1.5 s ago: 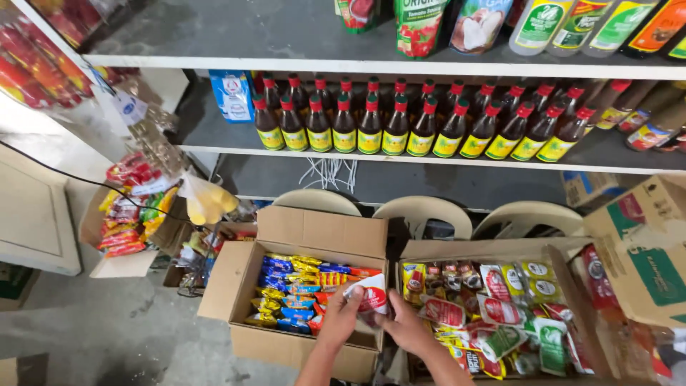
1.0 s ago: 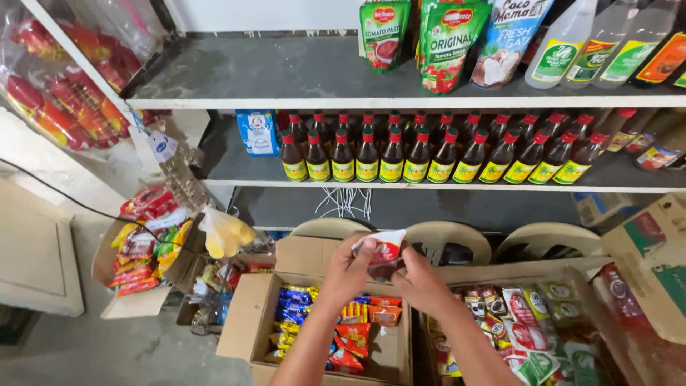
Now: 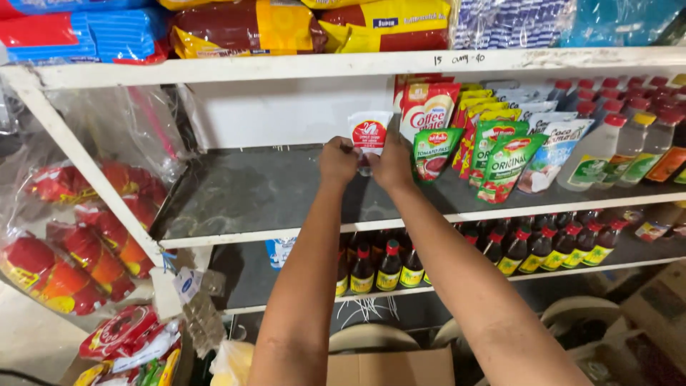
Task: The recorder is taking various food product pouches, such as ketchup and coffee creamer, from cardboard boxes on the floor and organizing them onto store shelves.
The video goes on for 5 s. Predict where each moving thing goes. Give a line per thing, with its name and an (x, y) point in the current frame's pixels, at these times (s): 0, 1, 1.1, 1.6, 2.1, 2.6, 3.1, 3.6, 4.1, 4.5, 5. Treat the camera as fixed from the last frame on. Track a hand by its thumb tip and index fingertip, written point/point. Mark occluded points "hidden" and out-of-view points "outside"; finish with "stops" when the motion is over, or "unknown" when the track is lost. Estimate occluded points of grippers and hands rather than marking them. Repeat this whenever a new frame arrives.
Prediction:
red and white Silver Swan soy sauce pouch: (369, 138) (372, 133) (374, 125) (371, 128) (367, 119) (367, 115) (368, 116) (368, 115) (368, 117) (378, 126) (378, 126)
left hand: (357, 148)/(352, 146) (354, 146)/(355, 141) (356, 145)/(355, 143) (360, 150)/(358, 142) (357, 153)/(357, 139) (358, 160)/(362, 141) (359, 160)/(364, 147) (360, 152)/(361, 146) (360, 153)/(363, 144) (364, 164)/(365, 153) (532, 371)/(532, 357)
right hand: (369, 154)/(383, 138) (366, 162)/(370, 154) (366, 160)/(370, 149) (365, 163)/(364, 146) (364, 165)/(363, 137) (365, 164)/(366, 137) (367, 164)/(369, 142) (368, 164)/(369, 146) (369, 165)/(367, 143) (381, 204)/(382, 182) outside

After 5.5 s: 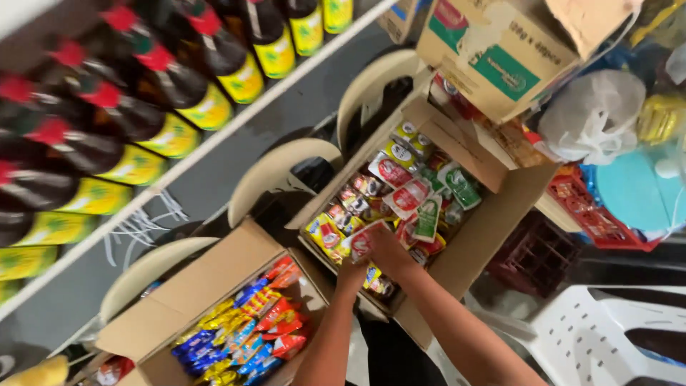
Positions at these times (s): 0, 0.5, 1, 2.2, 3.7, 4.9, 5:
red and white Silver Swan soy sauce pouch: (364, 240) (362, 239) (326, 333) outside outside hidden hidden
left hand: (368, 258)/(369, 254) (366, 253)/(360, 251) (311, 292)/(311, 292) outside outside outside outside
right hand: (369, 251)/(369, 237) (368, 243)/(365, 232) (349, 289)/(346, 278) outside outside outside outside

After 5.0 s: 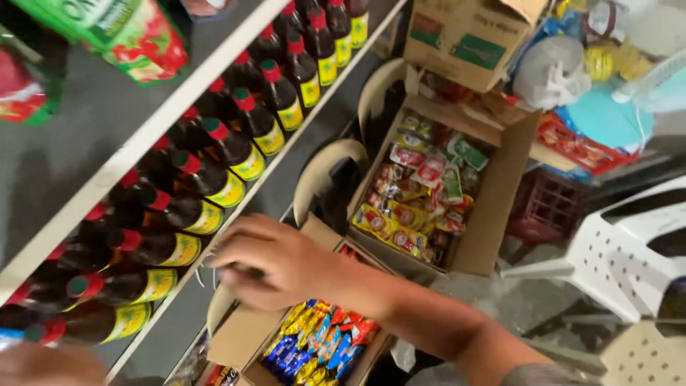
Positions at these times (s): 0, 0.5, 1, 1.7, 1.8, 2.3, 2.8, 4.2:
red and white Silver Swan soy sauce pouch: hidden (447, 190) (449, 199) (419, 231) (407, 246) (340, 316) outside outside
left hand: (111, 240)/(96, 232) (438, 217)/(428, 210) (438, 212)/(432, 194) (405, 223)/(396, 219) (388, 236)/(380, 236) (307, 311)/(305, 312) (222, 383)/(212, 372) outside
right hand: (231, 270)/(217, 263) (448, 204)/(444, 191) (450, 202)/(438, 189) (417, 248)/(404, 239) (407, 259)/(391, 250) (352, 299)/(326, 290) (314, 366)/(273, 352) outside

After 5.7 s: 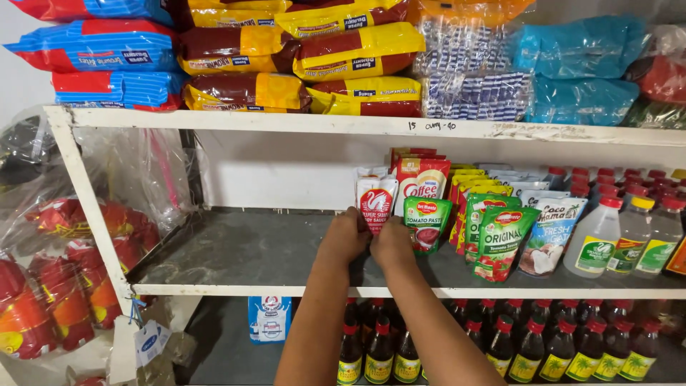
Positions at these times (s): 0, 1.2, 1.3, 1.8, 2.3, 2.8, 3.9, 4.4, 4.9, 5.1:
red and white Silver Swan soy sauce pouch: outside outside outside outside outside (418, 271) (374, 224) stops
left hand: (368, 233)/(359, 222) outside outside outside outside (422, 303)/(408, 292) (361, 248)/(356, 237) (365, 250)/(358, 237) (365, 250)/(354, 231) (366, 249)/(358, 230)
right hand: (378, 236)/(391, 225) outside outside outside outside (434, 286)/(441, 286) (374, 249)/(389, 236) (375, 251)/(386, 238) stops

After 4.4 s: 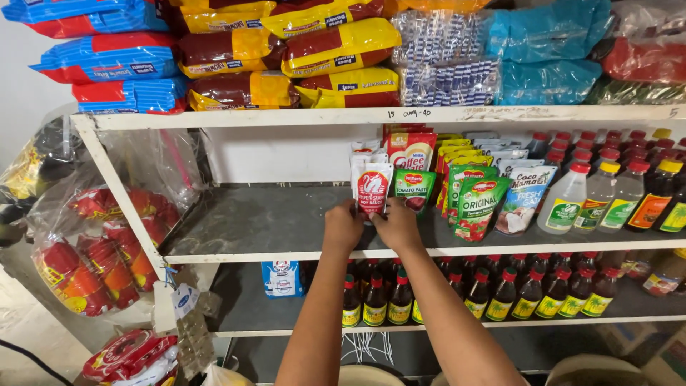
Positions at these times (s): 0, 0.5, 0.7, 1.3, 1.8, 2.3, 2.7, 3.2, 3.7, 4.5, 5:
left hand: (363, 213)/(356, 202) (363, 214)/(353, 197) (364, 213)/(356, 196) (363, 214)/(355, 202) (363, 211)/(352, 199) (361, 212)/(357, 201) (368, 211)/(360, 205) (368, 198)/(368, 213) (365, 201)/(359, 194) outside outside
right hand: (372, 214)/(382, 202) (373, 214)/(379, 204) (373, 214)/(378, 204) (374, 215)/(380, 204) (373, 216)/(377, 204) (376, 214)/(387, 203) (376, 212)/(385, 206) (397, 198)/(397, 200) (389, 246)/(394, 239) outside outside

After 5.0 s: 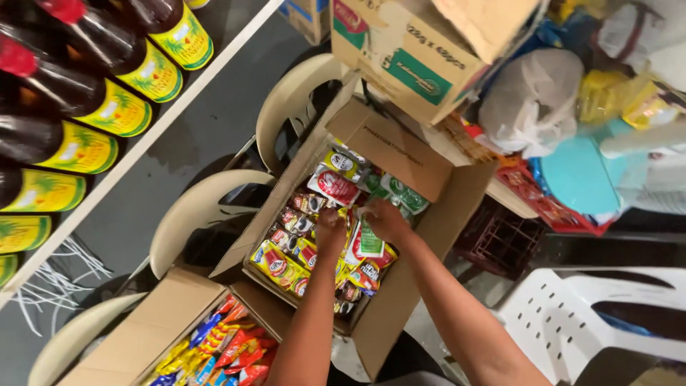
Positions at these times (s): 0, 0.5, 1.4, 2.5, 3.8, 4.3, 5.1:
red and white Silver Swan soy sauce pouch: (334, 187) (337, 184) (230, 305) hidden hidden hidden hidden
left hand: (343, 217)/(337, 210) (344, 198)/(346, 198) (244, 349)/(211, 335) unknown
right hand: (365, 215)/(365, 208) (346, 202)/(344, 189) (239, 316)/(235, 287) unknown

